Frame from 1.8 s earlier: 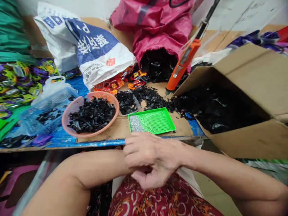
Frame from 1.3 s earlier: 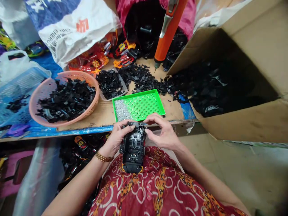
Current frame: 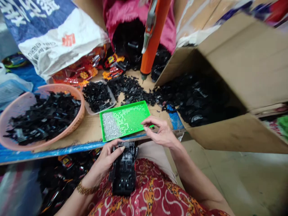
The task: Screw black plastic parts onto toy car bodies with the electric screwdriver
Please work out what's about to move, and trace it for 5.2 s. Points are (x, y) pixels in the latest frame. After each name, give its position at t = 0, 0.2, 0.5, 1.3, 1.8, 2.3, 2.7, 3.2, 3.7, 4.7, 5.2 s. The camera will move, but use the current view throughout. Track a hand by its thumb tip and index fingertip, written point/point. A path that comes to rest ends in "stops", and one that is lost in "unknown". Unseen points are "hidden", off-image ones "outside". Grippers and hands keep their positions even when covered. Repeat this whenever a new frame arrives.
black toy car body with orange trim: (124, 169) (124, 166) (123, 163) (122, 161) (125, 157) (124, 156) (124, 157) (125, 158) (127, 163) stops
orange electric screwdriver: (154, 35) (154, 35) (154, 35) (155, 74) (153, 76) (151, 78) (153, 80) (162, 72) (138, 120) (139, 119) (140, 122)
left hand: (128, 146)/(128, 145) (126, 145)/(126, 143) (124, 145)/(125, 144) (124, 142)/(124, 142) (128, 138)/(130, 139) (127, 137)/(129, 138) (127, 139)/(129, 140) (128, 139)/(129, 139) (128, 145)/(129, 145) stops
right hand: (146, 127)/(143, 125) (162, 91)/(164, 83) (141, 66)/(149, 47) (136, 85)/(141, 76) (137, 85)/(142, 81) (136, 86)/(141, 83) (137, 90)/(143, 85) (140, 83)/(148, 78) (127, 127)/(130, 118) (125, 131)/(126, 122) (127, 136)/(131, 121)

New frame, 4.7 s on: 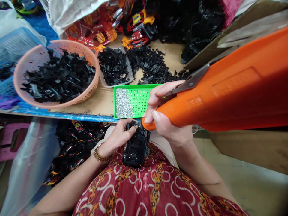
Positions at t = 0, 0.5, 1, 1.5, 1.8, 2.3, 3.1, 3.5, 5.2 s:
black toy car body with orange trim: (136, 144) (136, 144) (136, 145) (136, 146) (136, 145) (136, 145) (137, 147) (135, 148) (109, 133)
orange electric screwdriver: (225, 90) (230, 96) (230, 95) (224, 95) (222, 95) (221, 100) (238, 105) (241, 101) outside
left hand: (138, 128)/(140, 129) (139, 127)/(139, 128) (140, 128)/(140, 128) (139, 129)/(139, 129) (139, 129)/(139, 129) (140, 128)/(139, 130) (140, 130)/(140, 129) (140, 130)/(136, 130) (101, 114)/(115, 112)
right hand: (149, 112)/(156, 99) (153, 119)/(165, 100) (159, 115)/(169, 98) (153, 118)/(163, 102) (153, 115)/(164, 100) (148, 122)/(160, 106) (176, 119)/(192, 97) (192, 110)/(205, 86) (132, 73)/(130, 72)

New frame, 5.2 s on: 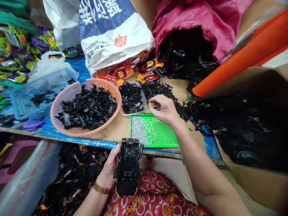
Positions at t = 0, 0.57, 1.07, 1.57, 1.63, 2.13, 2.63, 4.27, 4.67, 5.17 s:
black toy car body with orange trim: (128, 166) (117, 167) (124, 174) (133, 176) (134, 178) (136, 177) (135, 175) (138, 179) (145, 174) (148, 186)
small black plastic part: hidden (140, 103) (135, 135) (150, 147) (151, 149) (153, 152) hidden hidden hidden hidden
left hand: (122, 144)/(133, 141) (109, 145)/(122, 142) (110, 157)/(130, 144) (125, 158)/(137, 150) (127, 159)/(138, 153) (132, 155)/(142, 154) (135, 138)/(143, 137) (148, 146)/(151, 153) (147, 148)/(152, 153) (153, 164)/(156, 165)
right hand: (151, 106)/(148, 105) (142, 106)/(141, 106) (138, 141)/(136, 144) (153, 150)/(149, 148) (154, 151)/(150, 150) (157, 154)/(155, 154) (152, 159)/(149, 160) (150, 161)/(152, 163) (153, 157)/(153, 148) (153, 172)/(154, 158)

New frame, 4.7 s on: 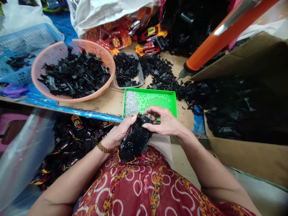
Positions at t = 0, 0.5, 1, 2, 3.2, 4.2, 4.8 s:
black toy car body with orange trim: (135, 139) (137, 148) (137, 146) (135, 144) (134, 142) (143, 136) (141, 137)
orange electric screwdriver: (225, 35) (225, 35) (225, 35) (275, 20) outside hidden (208, 66)
left hand: (139, 116)/(144, 122) (143, 130)/(146, 133) (143, 133)/(141, 133) (141, 130)/(139, 128) (140, 128)/(137, 126) (147, 120)/(141, 119) (145, 120)/(139, 118)
right hand: (144, 125)/(145, 118) (143, 138)/(145, 128) (179, 103)/(180, 104) (238, 26)/(213, 25) (250, 26)/(270, 8) unknown

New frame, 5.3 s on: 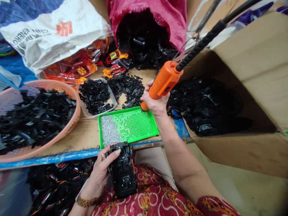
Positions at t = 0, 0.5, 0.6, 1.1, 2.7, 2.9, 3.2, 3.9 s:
black toy car body with orange trim: (122, 170) (122, 173) (122, 174) (125, 175) (127, 179) (127, 179) (126, 179) (122, 165)
orange electric screwdriver: (164, 83) (166, 82) (167, 82) (182, 121) hidden (181, 148) (184, 160) (175, 82)
left hand: (123, 150)/(120, 147) (122, 152)/(117, 146) (121, 152)/(116, 146) (124, 156)/(122, 152) (127, 160)/(125, 159) (127, 159)/(125, 158) (126, 158)/(124, 156) (117, 152)/(127, 150)

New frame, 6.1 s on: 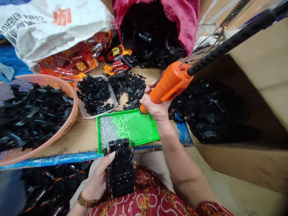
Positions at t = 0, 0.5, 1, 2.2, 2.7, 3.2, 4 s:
black toy car body with orange trim: (121, 168) (120, 169) (119, 172) (126, 177) (125, 179) (122, 185) (121, 186)
orange electric screwdriver: hidden (166, 86) (170, 83) hidden (174, 164) (179, 174) hidden
left hand: (116, 152)/(128, 150) (116, 152)/(128, 151) (105, 151)/(125, 152) (110, 147)/(125, 138) (112, 146)/(125, 140) (111, 148)/(121, 149) (107, 150)/(120, 145)

